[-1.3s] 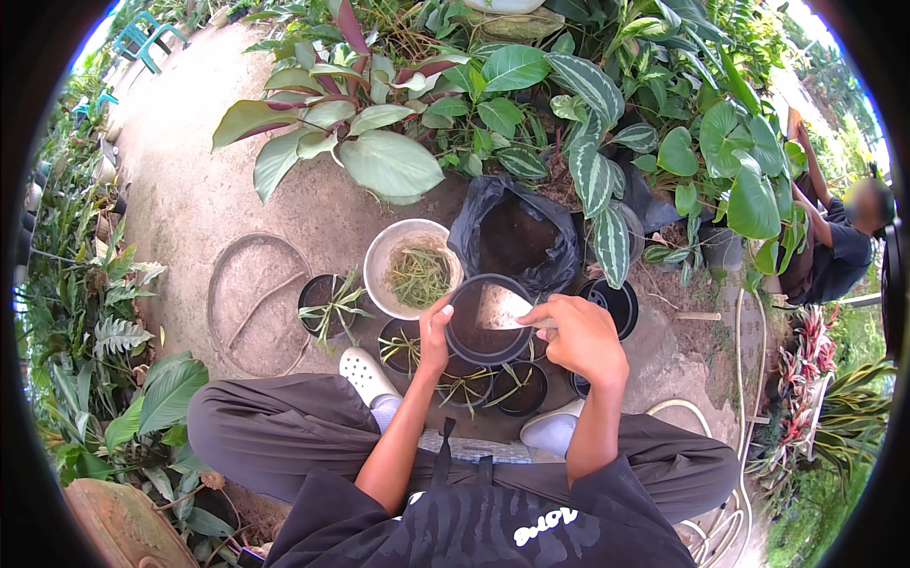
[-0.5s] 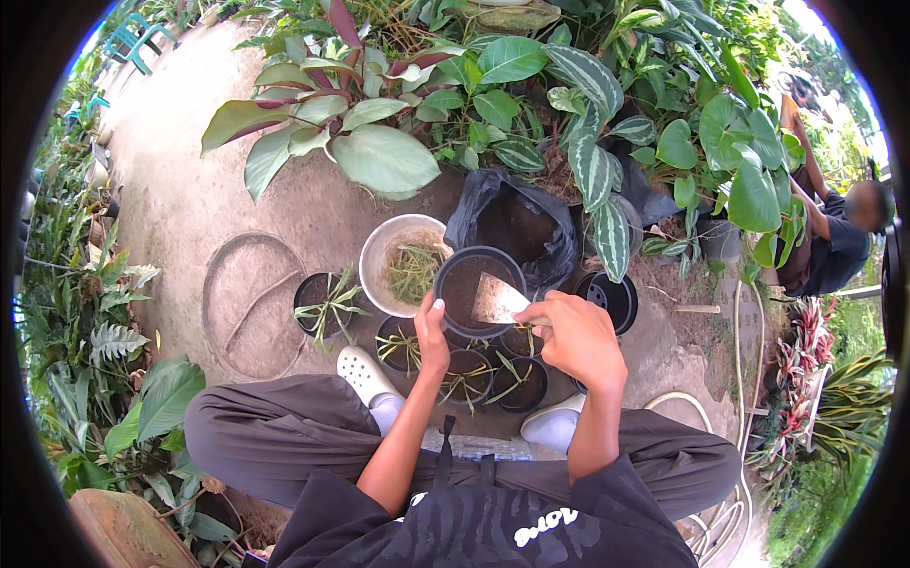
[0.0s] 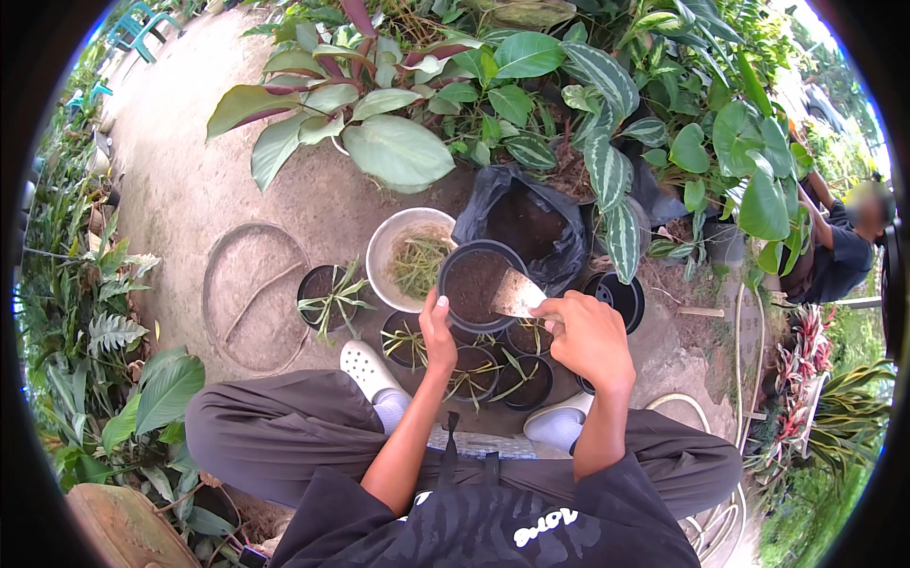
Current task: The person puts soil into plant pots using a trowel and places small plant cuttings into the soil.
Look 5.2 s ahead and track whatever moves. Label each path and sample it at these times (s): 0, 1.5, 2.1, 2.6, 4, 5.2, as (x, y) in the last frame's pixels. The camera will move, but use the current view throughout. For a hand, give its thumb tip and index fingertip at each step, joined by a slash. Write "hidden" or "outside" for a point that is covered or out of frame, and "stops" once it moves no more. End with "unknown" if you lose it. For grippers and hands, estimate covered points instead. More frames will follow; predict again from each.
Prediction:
black plastic plant pot with soil: (481, 287) (431, 284) (435, 287) (437, 288) (446, 281) (445, 278)
flat metal trowel: (525, 297) (543, 253) (503, 221) (500, 225) (525, 232) hidden
left hand: (440, 299)/(443, 283) (390, 312)/(402, 295) (396, 314)/(404, 294) (395, 313)/(405, 296) (409, 307)/(405, 296) (406, 309)/(400, 301)
right hand: (555, 326)/(541, 315) (558, 272)/(551, 260) (505, 243)/(501, 227) (504, 245)/(500, 228) (565, 277)/(545, 253) (556, 257)/(559, 253)

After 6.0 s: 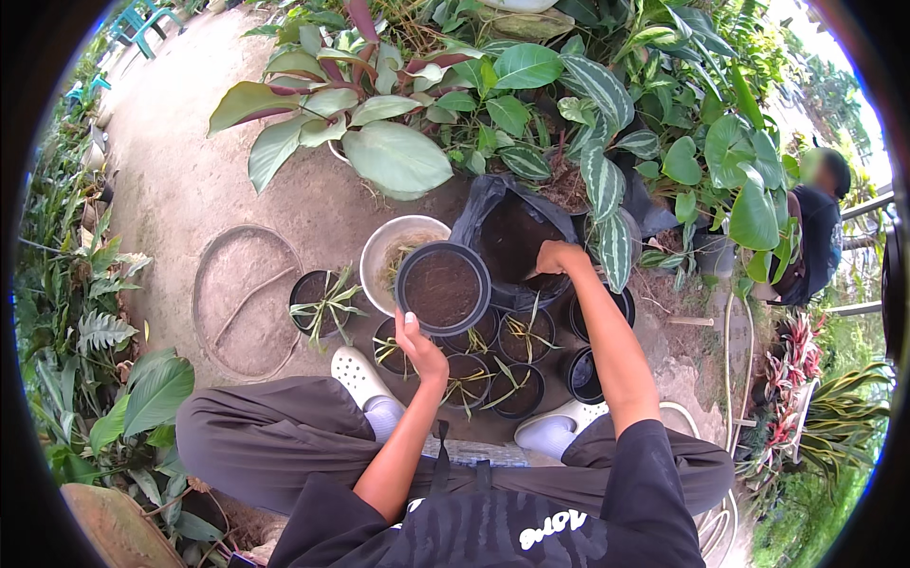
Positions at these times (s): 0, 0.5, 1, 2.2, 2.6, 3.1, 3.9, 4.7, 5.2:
black plastic plant pot with soil: (442, 288) (441, 288) (440, 286) (432, 290) (435, 289) (441, 286) (453, 285) (455, 288) (468, 301)
flat metal trowel: (535, 271) (544, 268) (536, 273) (512, 253) (503, 241) (527, 243) (502, 261) (503, 274) (492, 308)
left hand: (404, 318)/(406, 302) (402, 315)/(409, 298) (401, 315)/(407, 300) (397, 318)/(396, 304) (397, 319)/(401, 302) (410, 313)/(401, 300) (426, 312)/(415, 291) (422, 313)/(416, 290) (429, 314)/(429, 292)
right hand: (548, 270)/(548, 265) (559, 266)/(563, 260) (546, 284)/(541, 278) (512, 272)/(512, 252) (503, 258)/(500, 240) (532, 266)/(528, 247) (533, 298)/(512, 277) (544, 309)/(518, 292) (534, 333)/(504, 322)

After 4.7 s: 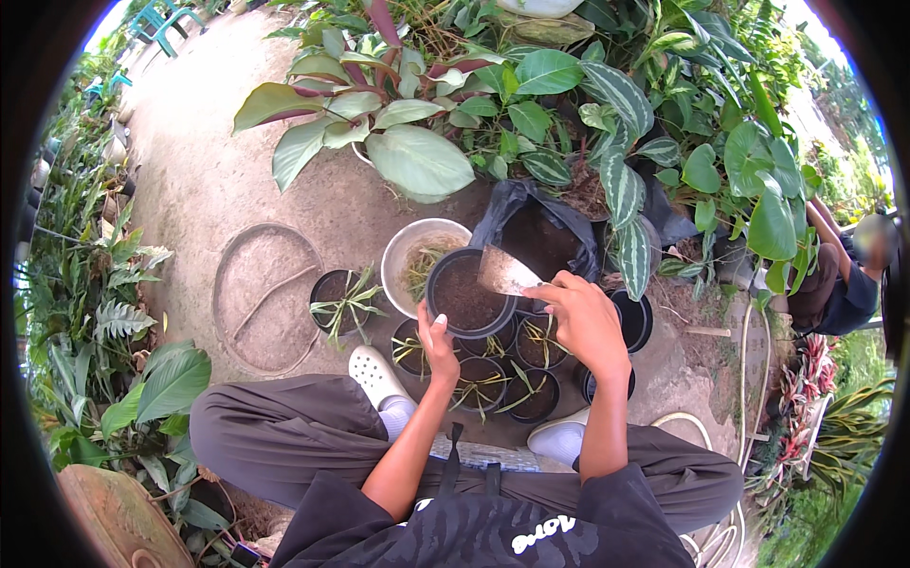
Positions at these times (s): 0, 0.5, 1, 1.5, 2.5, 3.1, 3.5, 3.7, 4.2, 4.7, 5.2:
black plastic plant pot with soil: (471, 293) (483, 305) (483, 303) (474, 298) (474, 295) (474, 296) (450, 291) (456, 294) stops
flat metal trowel: (518, 278) (506, 313) (513, 302) (514, 311) (505, 306) (548, 265) (545, 271) (532, 265) (520, 243) (535, 248) (541, 246)
left hand: (438, 316)/(432, 294) (444, 318)/(444, 296) (446, 318)/(443, 295) (438, 317)/(440, 299) (437, 315)/(436, 297) (436, 318)/(436, 297) (417, 321)/(410, 302) (422, 322)/(416, 304) (424, 321)/(421, 301) stops
right hand: (557, 313)/(532, 296) (547, 338)/(518, 326) (549, 332)/(525, 316) (548, 341)/(526, 325) (551, 335)/(528, 319) (581, 307)/(579, 274) (552, 287)/(552, 272) (537, 283)/(537, 266) (518, 258)/(519, 241) (537, 268)/(537, 249) (558, 279)/(550, 253)

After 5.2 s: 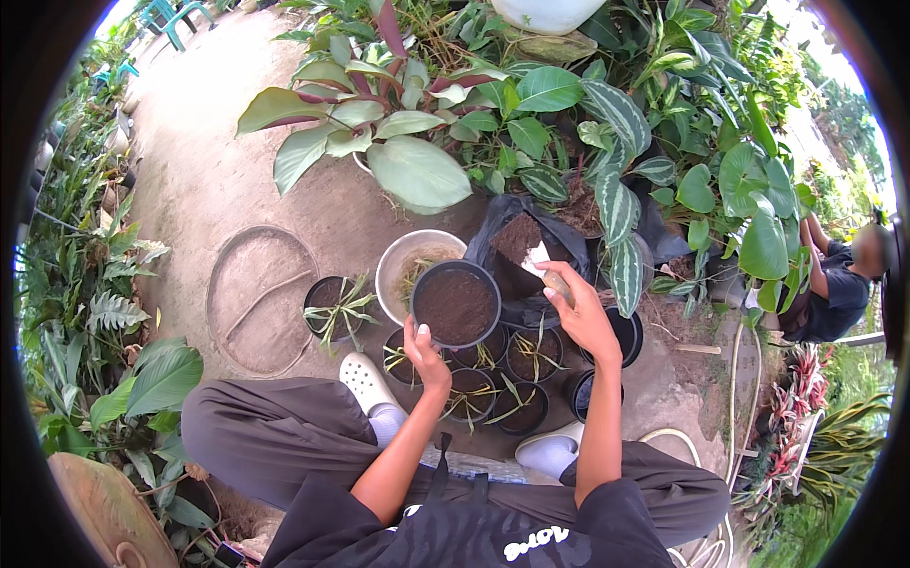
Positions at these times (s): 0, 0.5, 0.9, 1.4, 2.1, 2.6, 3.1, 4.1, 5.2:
black plastic plant pot with soil: (455, 304) (464, 306) (474, 312) stops
flat metal trowel: (536, 261) (496, 316) (494, 317) (492, 317) (492, 323) (513, 335) (515, 321) (503, 332) (506, 330)
left hand: (420, 328)/(419, 311) (429, 327)/(426, 309) (438, 329)/(434, 307) stops
right hand: (551, 293)/(544, 268) (519, 338)/(501, 320) (513, 343)/(496, 327) (512, 346)/(496, 330) (517, 354)/(502, 341) (542, 364)/(528, 352) (556, 350)/(538, 339) (527, 359)/(519, 345) (530, 355)/(524, 343)

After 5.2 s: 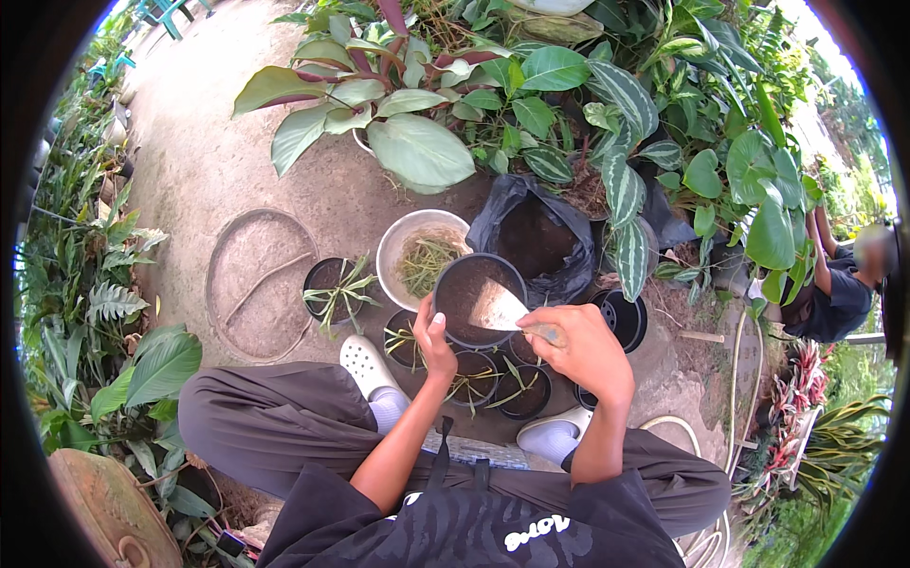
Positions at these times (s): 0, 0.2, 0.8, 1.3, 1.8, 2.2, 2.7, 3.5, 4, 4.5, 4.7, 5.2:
black plastic plant pot with soil: (479, 300) (481, 301) (482, 302) (461, 295) (444, 289) (444, 291) (448, 290) (467, 291) (467, 293) (474, 296) (473, 297) (478, 303)
flat metal trowel: (509, 312) (519, 310) (502, 310) (587, 273) (529, 256) (522, 249) (520, 234) (539, 251) (519, 260) (502, 305) (500, 311) (508, 305)
left hand: (437, 314)/(439, 291) (439, 315)/(441, 292) (440, 316)/(444, 291) (420, 315)/(425, 293) (407, 315)/(403, 297) (409, 316)/(406, 295) (410, 314)/(404, 296) (427, 311)/(423, 297) (430, 312)/(426, 295) (437, 313)/(432, 294) (435, 314)/(432, 292) (439, 316)/(439, 298)
right hand: (534, 339)/(528, 326) (544, 336)/(538, 322) (528, 336)/(520, 321) (610, 302)/(608, 288) (535, 274)/(537, 262) (530, 271)/(529, 259) (517, 252)/(521, 240) (555, 290)/(555, 276) (551, 297)/(545, 284) (534, 335)/(519, 310) (536, 338)/(522, 313) (536, 332)/(527, 307)

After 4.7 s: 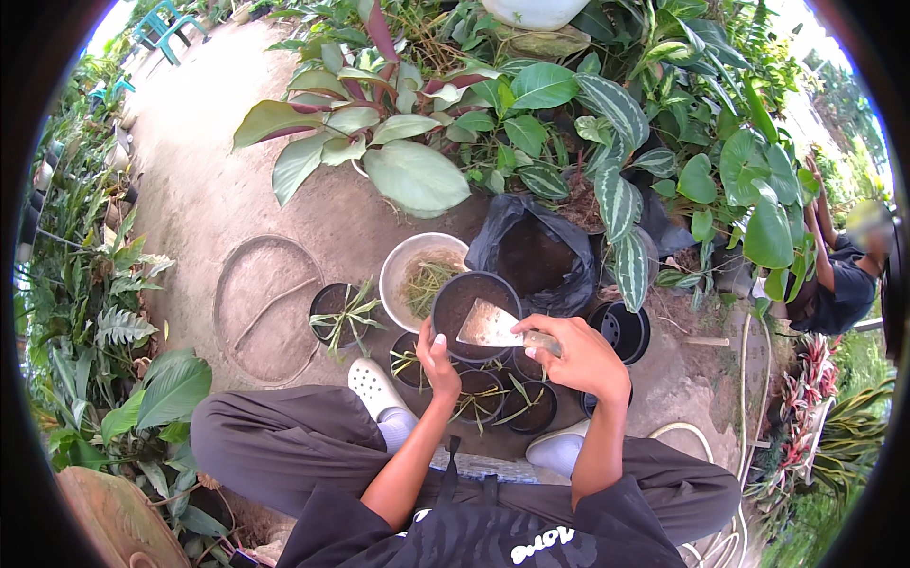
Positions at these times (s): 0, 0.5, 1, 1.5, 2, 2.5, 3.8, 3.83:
flat metal trowel: (502, 329) (510, 323) (511, 326) (520, 328) (521, 324) (521, 331) (511, 328) (510, 327)
right hand: (538, 354)/(524, 331) (538, 349)/(528, 324) (537, 351)/(527, 329) (552, 356)/(540, 335) (555, 354)/(541, 332) (555, 357)/(543, 336) (540, 357)/(529, 337) (540, 356)/(529, 337)

